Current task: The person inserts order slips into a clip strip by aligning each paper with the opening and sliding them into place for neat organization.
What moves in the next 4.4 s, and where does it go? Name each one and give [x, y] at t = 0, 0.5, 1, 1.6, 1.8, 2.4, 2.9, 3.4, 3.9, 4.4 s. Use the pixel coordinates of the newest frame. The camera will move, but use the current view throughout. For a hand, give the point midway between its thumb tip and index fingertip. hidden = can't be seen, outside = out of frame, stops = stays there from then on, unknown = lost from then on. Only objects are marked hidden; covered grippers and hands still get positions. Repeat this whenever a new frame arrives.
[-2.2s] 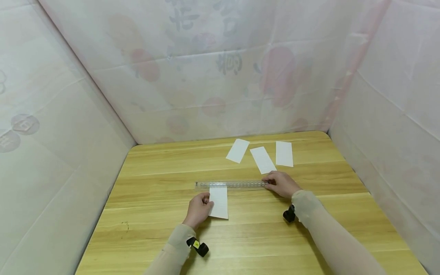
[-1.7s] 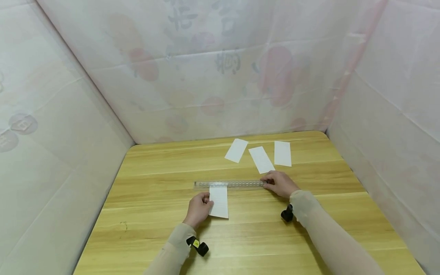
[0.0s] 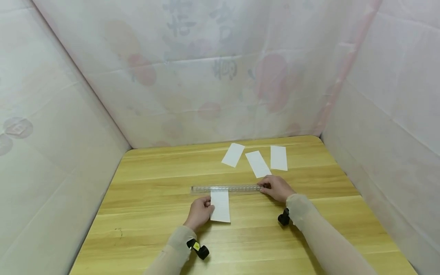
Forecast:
white paper order slip: [220, 205] [223, 205] [224, 205] [225, 205] [226, 205] stops
left hand: [218, 203] [221, 203] [223, 205] [224, 203] [225, 203] [226, 203] stops

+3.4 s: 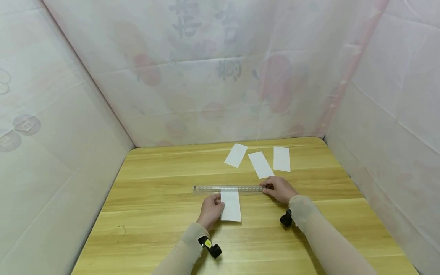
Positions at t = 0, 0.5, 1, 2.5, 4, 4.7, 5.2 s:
white paper order slip: [230, 204] [231, 205] [232, 204] [236, 204] [242, 204] stops
left hand: [229, 201] [230, 200] [230, 200] [233, 200] [240, 200] [240, 204] [240, 204]

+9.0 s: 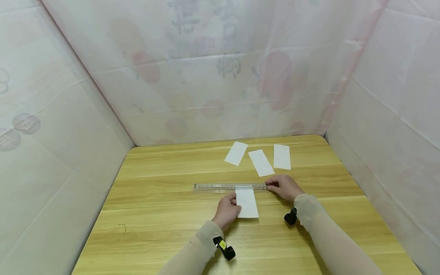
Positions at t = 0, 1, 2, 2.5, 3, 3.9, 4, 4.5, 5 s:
left hand: [245, 202] [245, 202] [248, 202] [250, 201] [250, 202] [252, 201] [252, 201] [253, 203] [254, 207]

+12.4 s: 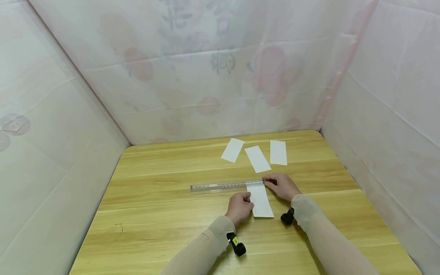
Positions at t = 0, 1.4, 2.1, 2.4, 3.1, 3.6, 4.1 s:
left hand: [261, 202] [273, 208] unknown

